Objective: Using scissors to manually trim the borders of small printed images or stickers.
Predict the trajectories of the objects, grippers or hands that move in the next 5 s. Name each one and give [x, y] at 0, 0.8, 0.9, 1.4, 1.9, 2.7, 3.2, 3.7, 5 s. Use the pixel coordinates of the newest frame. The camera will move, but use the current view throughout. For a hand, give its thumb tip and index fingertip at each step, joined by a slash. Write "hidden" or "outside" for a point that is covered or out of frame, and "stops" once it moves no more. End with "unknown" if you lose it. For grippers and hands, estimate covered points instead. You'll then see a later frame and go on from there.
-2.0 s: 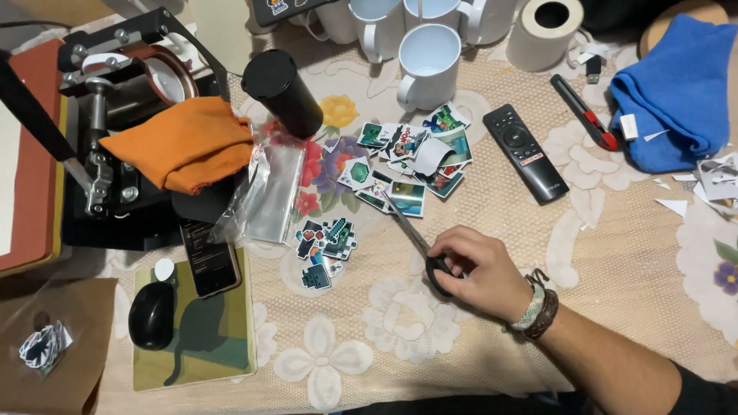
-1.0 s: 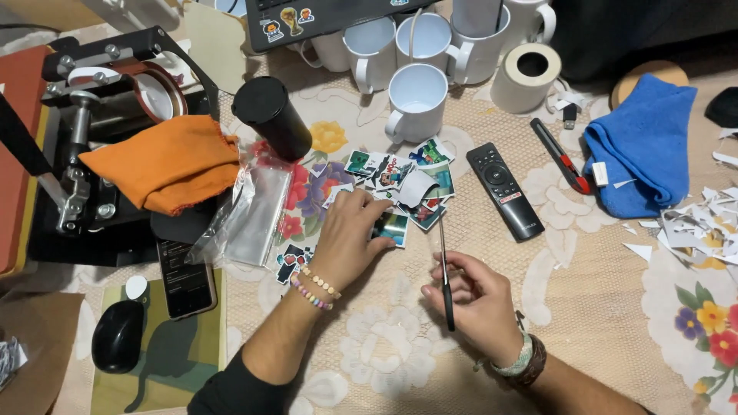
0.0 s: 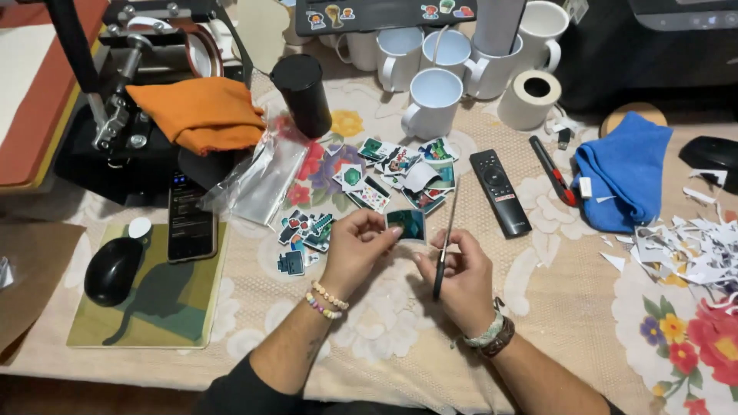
black-handled scissors: [444, 244] [461, 232] [467, 233] [463, 196] [437, 218] [420, 210] [422, 204] stops
square teal and green picture sticker: [405, 225] [411, 229] [414, 227] [381, 229] [382, 228] [373, 124] stops
left hand: [399, 233]/[389, 234] [383, 224]/[391, 236] [381, 223]/[391, 236] [396, 251]/[394, 246] [397, 246]/[393, 248] [402, 142]/[396, 160] [403, 147]/[385, 175] stops
right hand: [416, 260]/[432, 247] [432, 252]/[448, 244] [435, 253]/[452, 245] [425, 221]/[442, 204] [412, 241]/[428, 221] [381, 226]/[409, 239] [385, 224]/[408, 239] stops

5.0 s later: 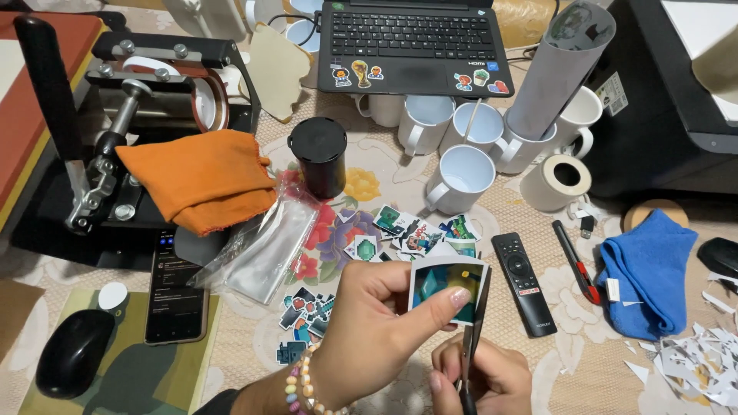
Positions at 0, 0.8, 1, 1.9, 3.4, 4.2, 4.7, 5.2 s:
black-handled scissors: [469, 342] [480, 340] [482, 342] [488, 337] [499, 334] [512, 327] stops
square teal and green picture sticker: [446, 290] [456, 300] [459, 304] [466, 309] [473, 323] [488, 315] [491, 320] [490, 321]
left hand: [462, 294]/[438, 321] [474, 305]/[451, 337] [478, 308]/[457, 345] [486, 314]/[465, 349] [494, 329]/[487, 333] [493, 322]/[493, 317] [496, 327]/[492, 336] [497, 328]/[492, 334]
right hand: [427, 366]/[451, 390] [434, 367]/[457, 387] [440, 363]/[458, 382] [445, 359]/[463, 377] [455, 355]/[459, 346] [478, 342]/[475, 333] [480, 340]/[486, 342] [480, 343]/[483, 341]

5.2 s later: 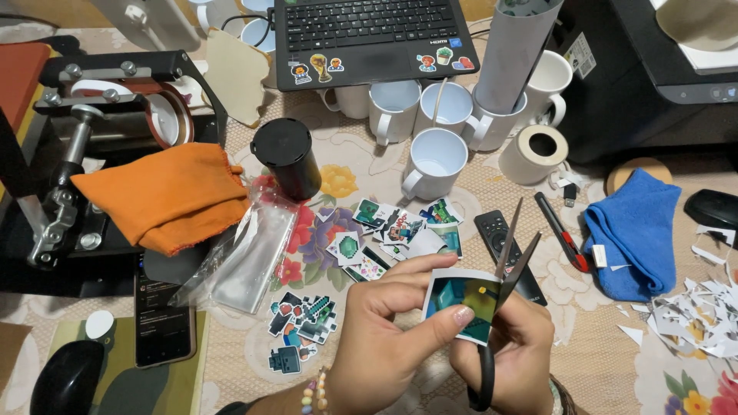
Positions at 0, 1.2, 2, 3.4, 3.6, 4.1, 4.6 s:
black-handled scissors: [495, 307] [478, 309] [478, 311] [463, 312] [460, 314] stops
square teal and green picture sticker: [462, 305] [435, 280] [436, 293] [420, 278] [418, 278] [414, 276] [413, 274]
left hand: [469, 312]/[466, 318] [439, 281]/[433, 269] [459, 287]/[448, 328] [444, 279]/[444, 270] [444, 280]/[434, 280] [441, 277]/[419, 292] [439, 276]/[404, 299]
right hand: [462, 327]/[464, 325] [442, 335]/[463, 343] [441, 338]/[459, 344] [428, 346]/[453, 353] [424, 346]/[451, 355] stops

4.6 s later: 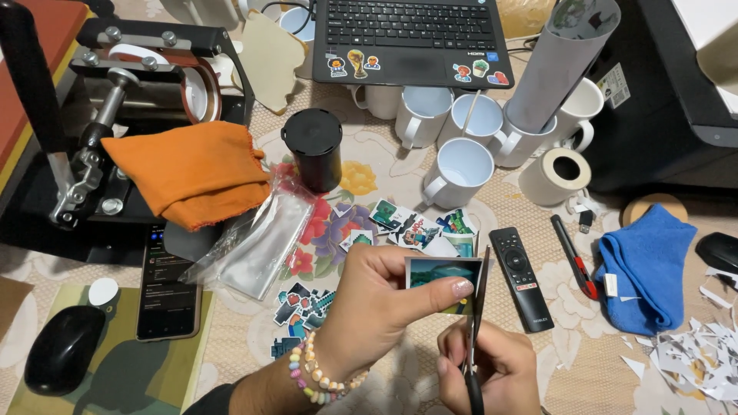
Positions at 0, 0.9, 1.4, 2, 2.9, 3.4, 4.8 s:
black-handled scissors: [474, 323] [476, 327] [481, 332] [480, 333] [493, 327] [496, 325] [525, 316]
square teal and green picture sticker: [442, 282] [442, 285] [449, 302] [448, 301] [460, 318] [464, 322] [492, 320]
left hand: [469, 287]/[430, 306] [462, 275]/[459, 274] [467, 288]/[469, 274] [467, 285]/[469, 277] [480, 305]/[486, 289] [485, 310]/[490, 292] [500, 333]/[499, 330]
right hand: [436, 354]/[461, 369] [436, 356]/[463, 368] [438, 355]/[463, 370] [444, 351]/[453, 361] [454, 353]/[454, 337] [459, 355]/[459, 336] [485, 348]/[484, 318]

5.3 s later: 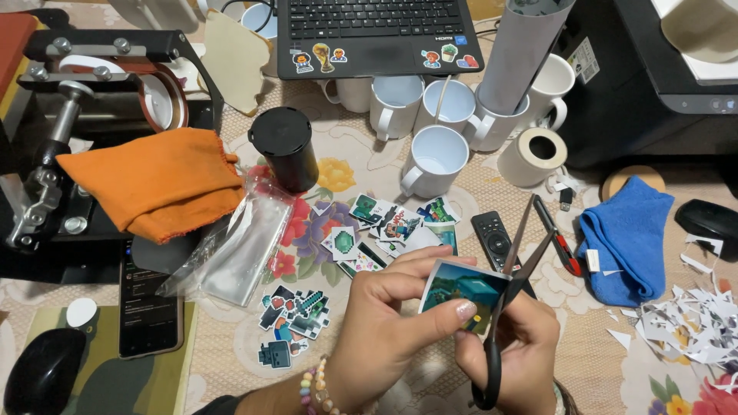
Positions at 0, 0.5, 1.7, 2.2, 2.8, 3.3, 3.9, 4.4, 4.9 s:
black-handled scissors: [505, 297] [502, 298] [497, 300] [493, 314] [486, 331] [487, 329] [485, 331] [485, 331] [486, 324]
square teal and green picture sticker: [464, 297] [467, 292] [452, 288] [446, 284] [441, 297] [443, 294] stops
left hand: [470, 310]/[472, 293] [477, 314]/[476, 300] [469, 294]/[467, 320] [464, 297]/[453, 319] [457, 314]/[383, 314] [459, 309]/[386, 314] [458, 311]/[397, 320] [460, 309]/[391, 313] [461, 304]/[404, 321]
right hand: [465, 328]/[468, 310] [462, 326]/[464, 313] [454, 327]/[471, 326] [456, 340]/[478, 347] [455, 367]/[480, 373] [452, 366]/[478, 368] [453, 369]/[479, 372] [456, 374]/[478, 371] [453, 364]/[475, 363]

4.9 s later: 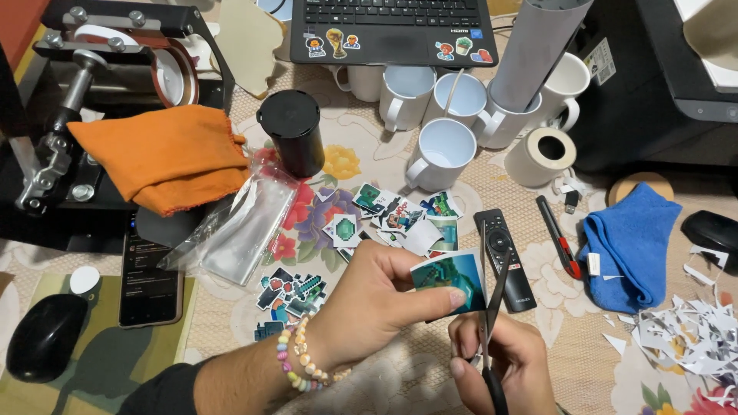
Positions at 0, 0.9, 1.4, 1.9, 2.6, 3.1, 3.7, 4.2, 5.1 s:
black-handled scissors: [485, 320] [485, 320] [485, 318] [483, 323] [482, 327] [479, 328] [480, 329] [481, 321] [485, 300]
left hand: [462, 298]/[404, 310] [462, 295]/[433, 316] [462, 293]/[421, 314] [460, 297]/[405, 306] [458, 298]/[385, 294] [456, 302]/[400, 306] [455, 305]/[415, 313] [463, 278]/[458, 283] [466, 268]/[474, 251]
right hand: [450, 357]/[472, 359] [447, 353]/[471, 355] [446, 351]/[472, 355] [448, 361]/[473, 364] [447, 358]/[475, 367] [444, 361]/[475, 375] [442, 359]/[471, 378] [444, 351]/[471, 371] [445, 333]/[472, 350]

